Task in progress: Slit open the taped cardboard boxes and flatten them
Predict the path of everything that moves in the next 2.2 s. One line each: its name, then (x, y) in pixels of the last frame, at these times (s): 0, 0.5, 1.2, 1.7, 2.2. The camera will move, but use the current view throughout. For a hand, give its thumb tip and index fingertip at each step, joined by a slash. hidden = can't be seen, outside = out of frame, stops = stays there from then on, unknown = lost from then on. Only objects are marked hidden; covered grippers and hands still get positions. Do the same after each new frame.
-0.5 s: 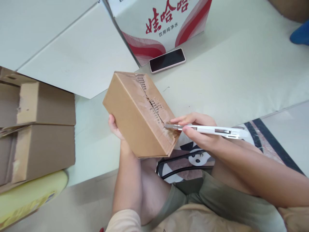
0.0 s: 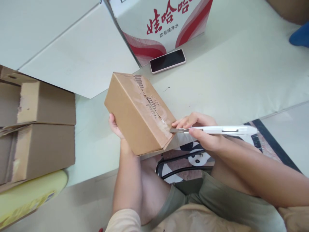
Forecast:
white utility knife: (215, 130) (209, 128) (208, 127) (207, 127) (210, 126)
right hand: (187, 130)/(186, 131) (183, 123)/(178, 123) (183, 124)/(178, 124) (180, 124)/(175, 125) (182, 125)/(180, 128)

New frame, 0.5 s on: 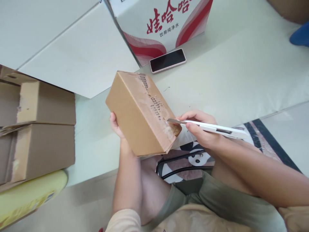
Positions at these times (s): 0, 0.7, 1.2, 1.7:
left hand: (109, 111)/(124, 102) (110, 111)/(124, 101) (113, 111)/(132, 102) (115, 110)/(130, 102)

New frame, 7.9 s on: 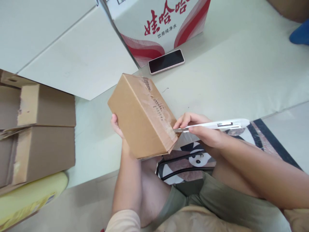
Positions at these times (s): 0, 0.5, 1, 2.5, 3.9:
white utility knife: (213, 126) (213, 121) (212, 121) (211, 120) (210, 118)
right hand: (185, 129)/(184, 130) (190, 125)/(186, 129) (189, 127)/(186, 130) (188, 127)/(186, 129) (187, 125)/(185, 128)

